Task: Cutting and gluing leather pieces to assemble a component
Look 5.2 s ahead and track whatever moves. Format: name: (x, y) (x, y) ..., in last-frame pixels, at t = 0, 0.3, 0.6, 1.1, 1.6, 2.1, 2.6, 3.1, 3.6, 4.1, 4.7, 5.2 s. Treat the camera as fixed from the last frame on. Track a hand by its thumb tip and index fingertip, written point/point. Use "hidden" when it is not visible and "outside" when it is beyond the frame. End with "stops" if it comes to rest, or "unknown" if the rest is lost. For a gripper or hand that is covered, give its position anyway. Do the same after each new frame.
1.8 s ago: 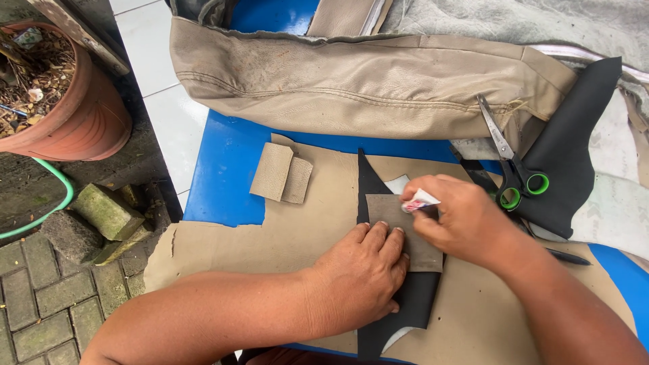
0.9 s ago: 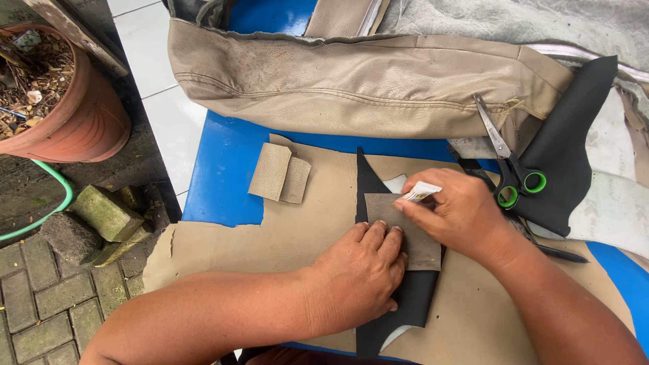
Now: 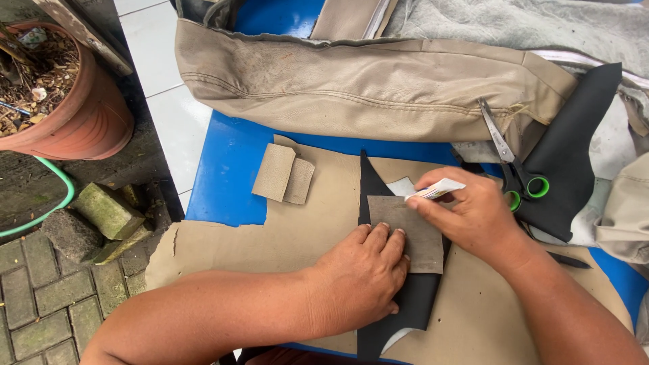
small white glue tube: (436, 190) (438, 189) (451, 180) (452, 178) (429, 186) (417, 188) (426, 177) (402, 205) (469, 184) (443, 210) (439, 227) (451, 215)
beige rectangular leather patch: (411, 233) (410, 233) (406, 234) (411, 216) (405, 219) (404, 221) (406, 219) (404, 233) (412, 218) (401, 215) stops
left hand: (396, 307)/(402, 256) (398, 309)/(398, 262) (381, 204)/(395, 187) (375, 213)/(387, 177) (367, 216)/(367, 198) (367, 215)/(371, 191) (368, 214)/(371, 188) (368, 215)/(371, 189) (394, 243)/(385, 222) (398, 321)/(406, 262) (393, 314)/(404, 262) (393, 314)/(405, 263)
right hand: (412, 200)/(419, 192) (421, 199)/(426, 191) (423, 195)/(430, 189) (423, 195)/(431, 179) (404, 196)/(411, 178) (395, 192)/(402, 180) (406, 182)/(414, 170) (385, 208)/(388, 200) (445, 195)/(448, 186) (432, 222)/(436, 220) (423, 241)/(428, 231) (436, 225)/(439, 217)

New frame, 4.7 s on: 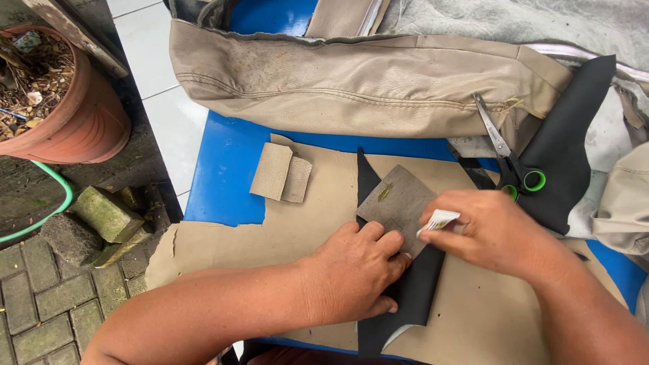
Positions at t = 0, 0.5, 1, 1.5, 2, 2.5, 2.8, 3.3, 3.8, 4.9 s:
small white glue tube: (437, 222) (449, 210) (431, 228) (446, 204) (465, 191) (498, 179) (504, 164) (454, 169) (447, 179) (447, 179)
beige rectangular leather patch: (400, 208) (401, 209) (401, 207) (401, 209) (402, 207) (403, 208) (403, 208) (401, 205) (400, 223) (392, 213)
left hand: (394, 310)/(404, 258) (393, 309)/(405, 259) (393, 309)/(400, 260) (394, 308)/(405, 258) (392, 307)/(404, 258) (403, 265)/(395, 255) (400, 248)/(399, 257) (408, 246)/(401, 262) (372, 246)/(373, 236) (352, 204)/(345, 202)
right hand: (422, 236)/(426, 226) (434, 220)/(437, 212) (418, 239)/(422, 235) (430, 217)/(436, 211) (443, 205)/(454, 204) (467, 190)/(473, 183) (485, 167)/(491, 147) (451, 184)/(469, 170) (457, 245)/(425, 219) (418, 226)/(432, 234)

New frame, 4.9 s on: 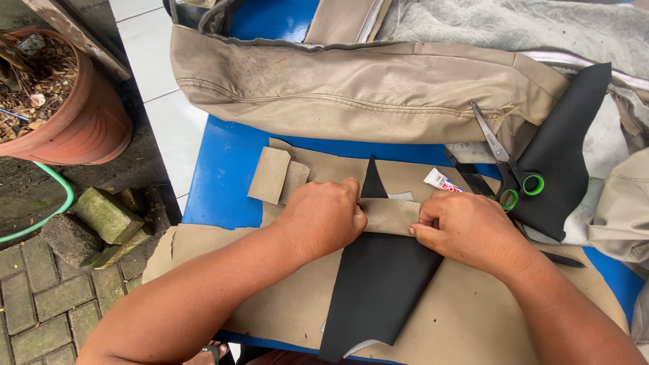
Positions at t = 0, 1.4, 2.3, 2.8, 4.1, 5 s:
beige rectangular leather patch: (389, 216) (387, 218) (397, 227) (404, 251) (264, 173) (261, 170)
left hand: (350, 207)/(343, 204) (360, 243)/(349, 238) (379, 209)/(382, 221) (397, 237)/(397, 237) (265, 164)/(250, 157) (387, 252)/(400, 244)
right hand: (415, 230)/(429, 237) (419, 233)/(409, 215) (420, 214)/(413, 212) (404, 234)/(401, 232) (409, 253)/(405, 217) (434, 214)/(431, 208)

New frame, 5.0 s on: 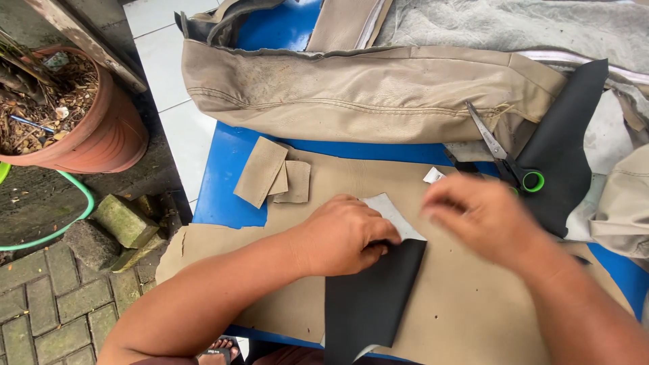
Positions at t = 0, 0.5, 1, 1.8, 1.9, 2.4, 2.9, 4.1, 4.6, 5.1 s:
small white glue tube: (435, 177) (439, 177) (446, 159) stops
black leather scrap with grey backing: (373, 281) (351, 262) (373, 238) (374, 255) (374, 255) (374, 255) (374, 264) (406, 193) (422, 226) (406, 218)
scissors with black and green handles: (502, 157) (502, 157) (502, 162) (393, 216) (386, 210) (415, 158) (455, 156) (497, 144) (509, 131) (477, 148)
left hand: (383, 250)/(395, 241) (389, 231)/(390, 205) (362, 207)/(366, 196) (379, 203)/(399, 190) (372, 194)/(391, 184) (420, 210)/(399, 161) (411, 213)/(405, 199) (388, 153)/(402, 147) (409, 234)/(415, 213) (391, 176)/(377, 139)
right hand: (428, 212)/(425, 206) (443, 195)/(442, 172) (521, 171)/(522, 169) (410, 227)/(427, 222) (423, 214)/(424, 202) (437, 191)/(443, 177) (447, 193)/(460, 172) (499, 179)/(511, 140) (491, 173)/(491, 153) (465, 196)/(465, 189)

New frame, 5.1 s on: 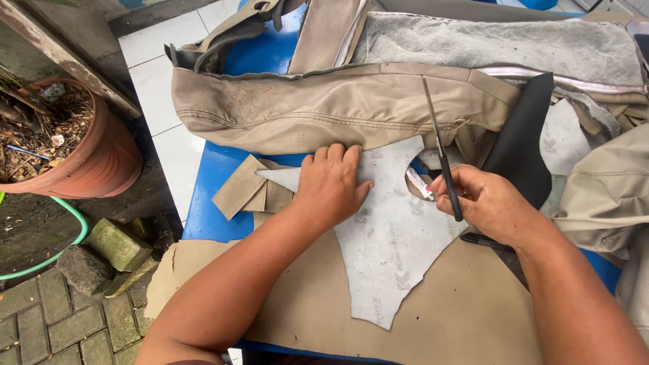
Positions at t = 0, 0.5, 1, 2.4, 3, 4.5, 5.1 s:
black leather scrap with grey backing: (385, 225) (362, 229) (358, 246) (349, 217) (345, 227) (346, 245) (341, 242)
scissors with black and green handles: (442, 157) (429, 164) (429, 167) (457, 214) (466, 227) (423, 233) (418, 239)
left hand: (371, 187)/(356, 153) (356, 164)/(323, 173) (412, 245)/(391, 202) (355, 170)/(354, 171) (365, 176)/(347, 177) (382, 205)/(403, 208) (388, 205)/(401, 210)
right hand: (438, 202)/(438, 195) (436, 215)/(434, 201) (433, 215)/(432, 207) (475, 260)/(492, 252) (484, 271)/(502, 257) (453, 279)/(468, 267) (440, 286)/(467, 270)

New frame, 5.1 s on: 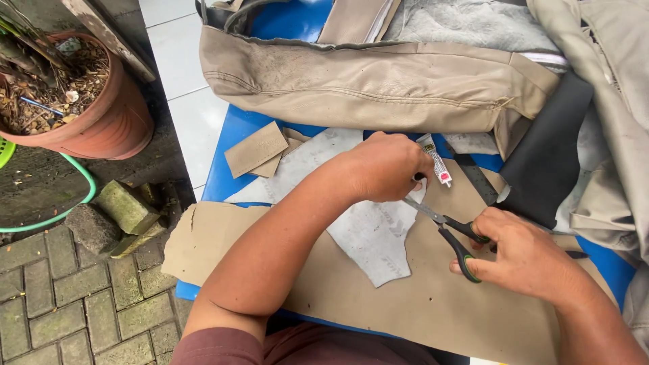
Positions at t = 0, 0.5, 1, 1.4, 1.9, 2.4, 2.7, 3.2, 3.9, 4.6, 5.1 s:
black leather scrap with grey backing: (365, 213) (368, 216) (370, 215) (376, 216) (384, 218) (386, 216) (387, 217) (397, 208) (405, 209) (392, 205) (383, 198)
scissors with black and green handles: (439, 219) (439, 216) (438, 214) (455, 218) (461, 216) (464, 211) (514, 205) (485, 197) (476, 203) (468, 203) (468, 207)
left hand: (415, 181)/(426, 188) (418, 180)/(430, 188) (424, 176)/(437, 185) (433, 176)/(443, 179) (420, 167)/(439, 178) (437, 175)/(449, 178) (441, 141)/(445, 137) (407, 142)/(406, 131) (377, 185)/(364, 178) (359, 166)/(344, 159) (355, 168)/(366, 160)
right hand: (457, 266)/(487, 253) (455, 265)/(484, 253) (450, 263)/(483, 256) (469, 269)/(495, 255) (481, 260)/(521, 260) (480, 254)/(500, 250) (512, 254)/(506, 229) (483, 244)/(495, 248) (481, 248)/(495, 249) (475, 248)/(498, 250) (479, 255)/(501, 256)

